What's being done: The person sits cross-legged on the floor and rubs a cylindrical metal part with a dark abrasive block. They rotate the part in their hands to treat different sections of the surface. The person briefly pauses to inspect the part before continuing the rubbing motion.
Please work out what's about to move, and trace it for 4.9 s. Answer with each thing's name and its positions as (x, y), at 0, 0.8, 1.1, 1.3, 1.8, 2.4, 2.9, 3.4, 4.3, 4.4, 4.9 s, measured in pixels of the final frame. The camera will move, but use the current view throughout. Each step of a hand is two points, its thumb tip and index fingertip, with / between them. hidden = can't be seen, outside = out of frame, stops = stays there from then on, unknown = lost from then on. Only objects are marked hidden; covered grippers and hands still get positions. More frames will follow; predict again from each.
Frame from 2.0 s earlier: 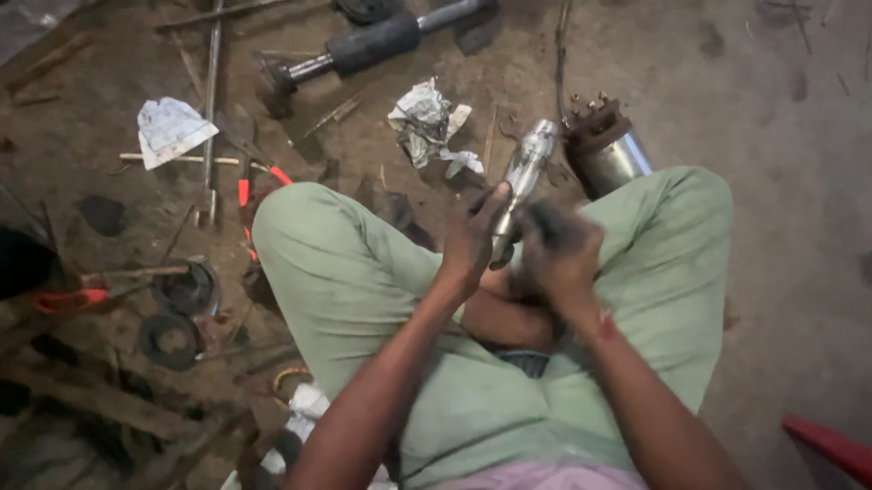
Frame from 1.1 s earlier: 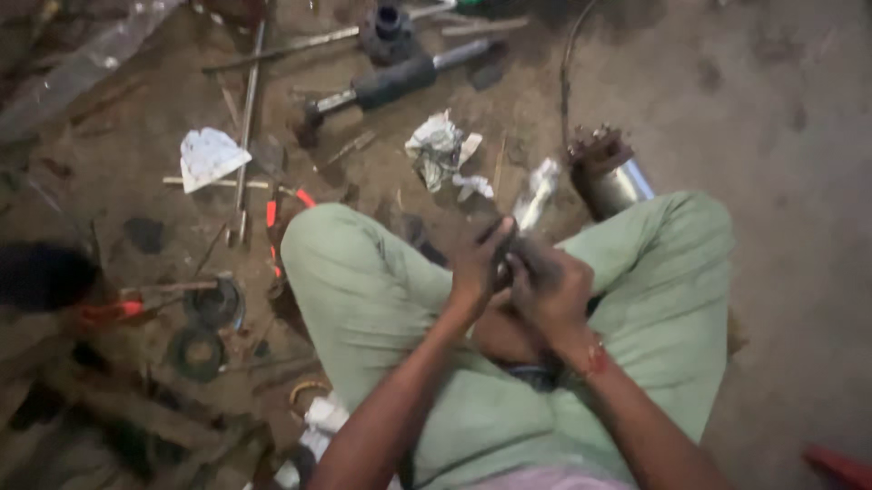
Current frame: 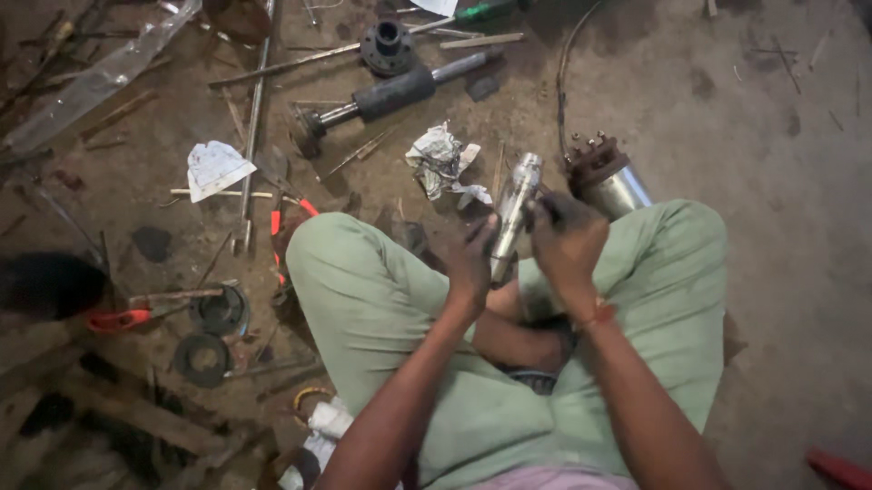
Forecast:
shiny cylindrical metal part: (515, 211) (509, 224) (507, 225) (506, 227) (500, 222) (507, 224) (508, 229) (509, 226) (510, 227) (507, 223) (503, 231)
dark abrasive block: (541, 210) (528, 247) (531, 255) (512, 263) (532, 244) (534, 240) (530, 226) (533, 232) (502, 277) (525, 250) (534, 243)
left hand: (488, 223)/(496, 222) (482, 234)/(491, 239) (476, 232)/(490, 241) (480, 232)/(490, 244) (473, 229)/(489, 231) (481, 230)/(497, 247) (481, 233)/(489, 245) stops
right hand: (530, 226)/(528, 228) (517, 241)/(520, 228) (514, 239)/(522, 233) (511, 248)/(514, 231) (520, 240)/(524, 223) (518, 239)/(519, 231) (508, 238)/(508, 238) (509, 235)/(515, 230) (495, 266)/(500, 257) (511, 247)/(516, 244) (514, 246)/(521, 248)

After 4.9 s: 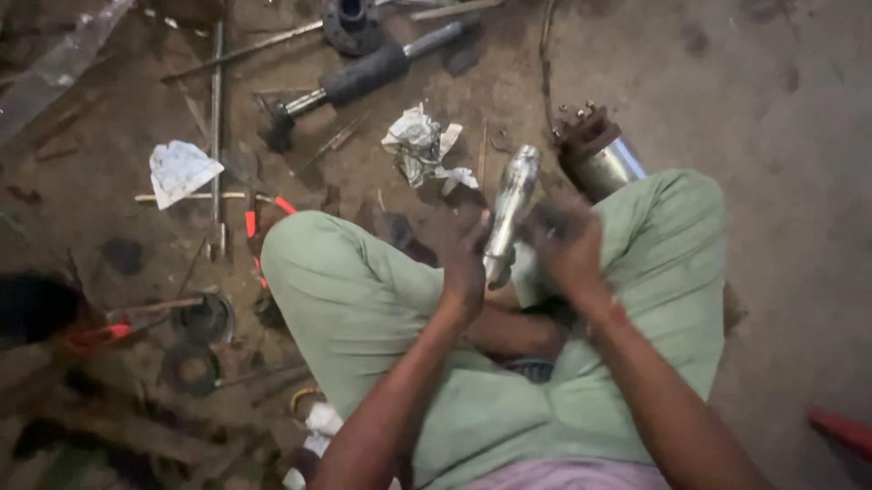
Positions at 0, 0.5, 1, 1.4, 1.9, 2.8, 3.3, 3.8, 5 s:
dark abrasive block: (544, 222) (540, 224) (537, 217) (506, 252) (507, 254) (535, 250) (526, 259) (535, 243) (529, 256)
left hand: (484, 220)/(497, 231) (493, 225)/(499, 222) (478, 219)/(493, 231) (470, 219)/(478, 216) (480, 220)/(500, 222) (492, 221)/(520, 242) (482, 223)/(515, 238) (480, 213)/(518, 237) (484, 220)/(518, 228)
right hand: (522, 227)/(531, 229) (517, 226)/(521, 217) (515, 226)/(525, 220) (499, 242)/(504, 234) (504, 237)/(509, 221) (521, 247)/(521, 233) (525, 249)/(522, 226) (519, 236)/(529, 230) (514, 245)/(522, 236)

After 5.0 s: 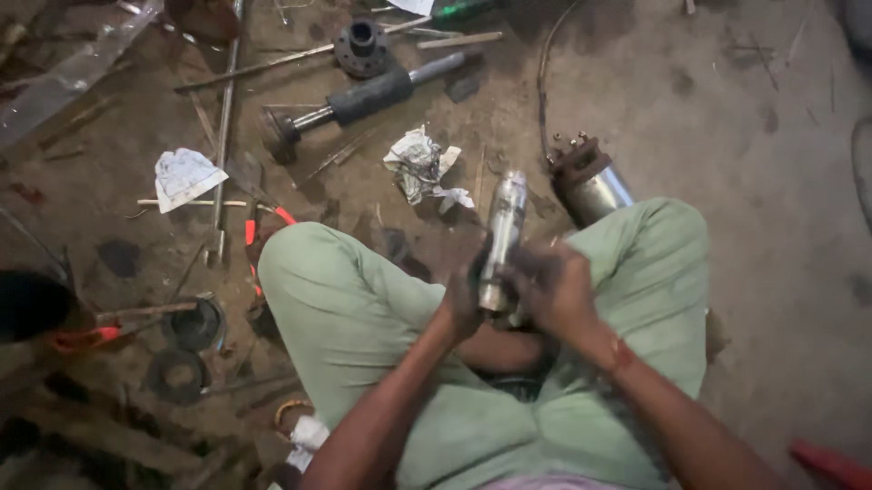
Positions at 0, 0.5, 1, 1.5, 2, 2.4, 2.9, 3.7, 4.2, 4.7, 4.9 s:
shiny cylindrical metal part: (503, 240) (499, 240) (505, 241) (508, 242) (504, 233) (495, 215) (497, 212) (515, 222) (518, 228) (520, 235) (520, 235)
dark abrasive block: (522, 274) (511, 285) (530, 247) (549, 226) (552, 270) (555, 251) (560, 255) (539, 262) (513, 272) (534, 240) (530, 274)
left hand: (480, 238)/(511, 248) (479, 237)/(509, 247) (480, 245)/(513, 264) (483, 236)/(510, 263) (481, 231)/(502, 238) (519, 268)/(506, 235) (504, 258)/(495, 211) (498, 226)/(508, 236) (495, 227)/(500, 239) (498, 239)/(511, 258) (500, 234)/(509, 236)
right hand: (508, 262)/(516, 254) (507, 274)/(507, 260) (515, 252)/(515, 241) (525, 240)/(527, 245) (537, 260)/(540, 267) (562, 250)/(565, 234) (569, 253)/(559, 246) (520, 269)/(529, 263) (513, 264)/(518, 254) (524, 252)/(524, 250) (514, 270)/(519, 265)

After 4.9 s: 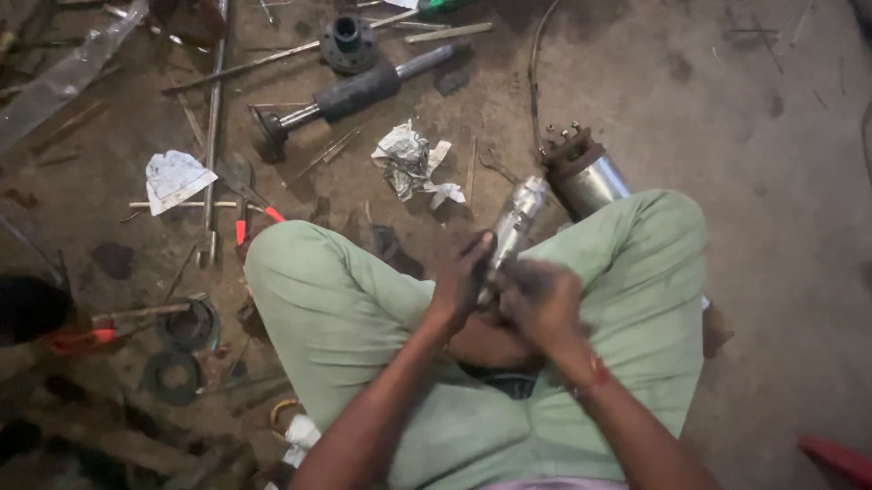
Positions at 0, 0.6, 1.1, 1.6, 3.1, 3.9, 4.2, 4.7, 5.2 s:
dark abrasive block: (518, 276) (539, 250) (518, 256) (520, 268) (527, 268) (516, 276) (508, 283) (512, 275) (521, 255)
left hand: (488, 236)/(498, 238) (480, 260)/(487, 225) (481, 240)/(490, 244) (481, 239)/(496, 247) (477, 240)/(498, 253) (477, 236)/(500, 252) stops
right hand: (501, 273)/(507, 267) (523, 258)/(520, 246) (504, 260)/(510, 264) (502, 264)/(505, 252) (507, 266)/(506, 263) (504, 270)/(502, 262) (499, 277)/(502, 260) (504, 278)/(513, 273) (504, 261)/(503, 256)

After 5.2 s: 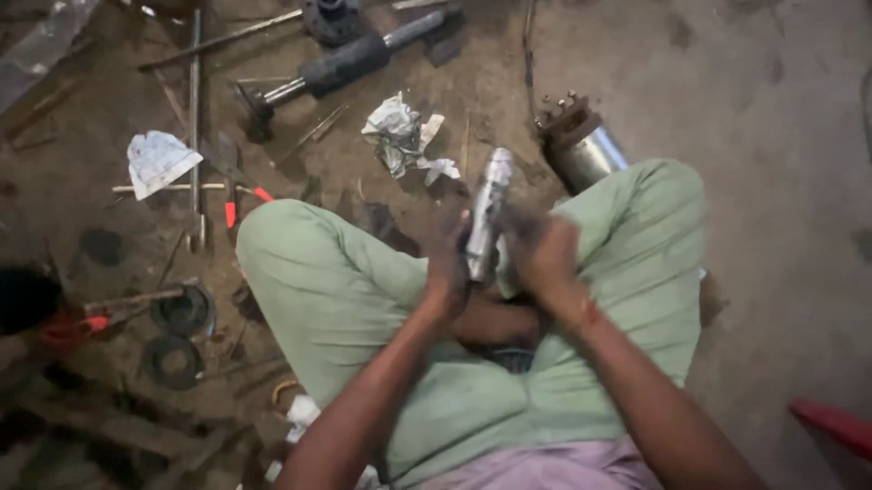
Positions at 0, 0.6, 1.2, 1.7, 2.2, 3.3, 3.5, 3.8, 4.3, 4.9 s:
shiny cylindrical metal part: (486, 214) (492, 215) (493, 207) (489, 211) (489, 219) (510, 219) (501, 211) (502, 212) (493, 208) (492, 202)
dark abrasive block: (516, 229) (492, 261) (515, 245) (505, 252) (499, 254) (500, 264) (500, 250) (496, 258) (487, 256) (499, 239)
left hand: (464, 211)/(487, 228) (483, 226)/(477, 203) (468, 222)/(470, 203) (461, 214)/(469, 218) (464, 217)/(488, 223) (485, 216)/(494, 232) (473, 205)/(483, 220) (473, 208)/(486, 218) (467, 207)/(478, 219) (466, 207)/(473, 218)
right hand: (499, 236)/(498, 230) (490, 249)/(495, 238) (497, 235)/(499, 231) (499, 252)/(500, 229) (498, 239)/(503, 229) (487, 255)/(493, 252) (483, 251)/(492, 250) (488, 244)/(495, 233) (485, 240)/(486, 241) (492, 236)/(482, 243)

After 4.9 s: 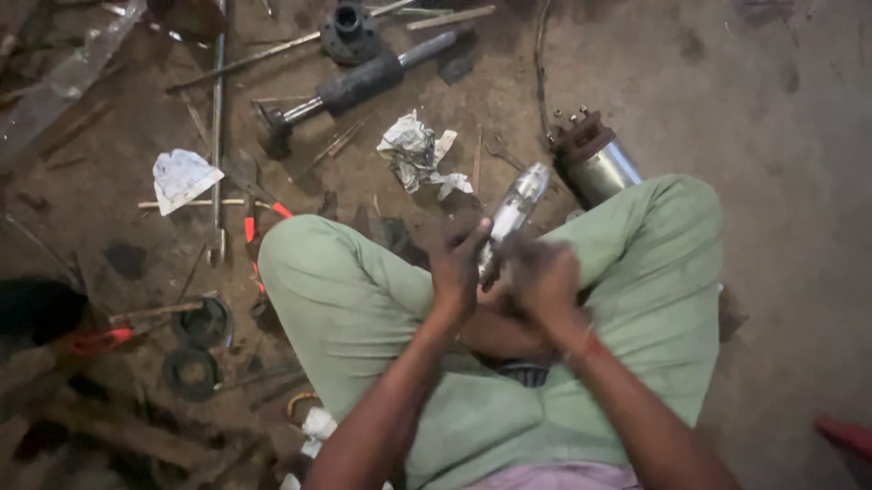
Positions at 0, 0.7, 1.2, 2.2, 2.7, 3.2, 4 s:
shiny cylindrical metal part: (510, 218) (506, 221) (504, 221) (492, 223) stops
dark abrasive block: (516, 255) (500, 259) (493, 263) (496, 256) (494, 261) (493, 266) (502, 261)
left hand: (484, 223)/(490, 233) (483, 221)/(483, 239) (480, 223)/(483, 244) (468, 227)/(479, 234) stops
right hand: (509, 252)/(499, 258) (499, 252)/(501, 248) (494, 254)/(498, 246) (494, 251)/(500, 239) (493, 261)/(502, 257) (502, 258)/(504, 252) (507, 260)/(505, 248)

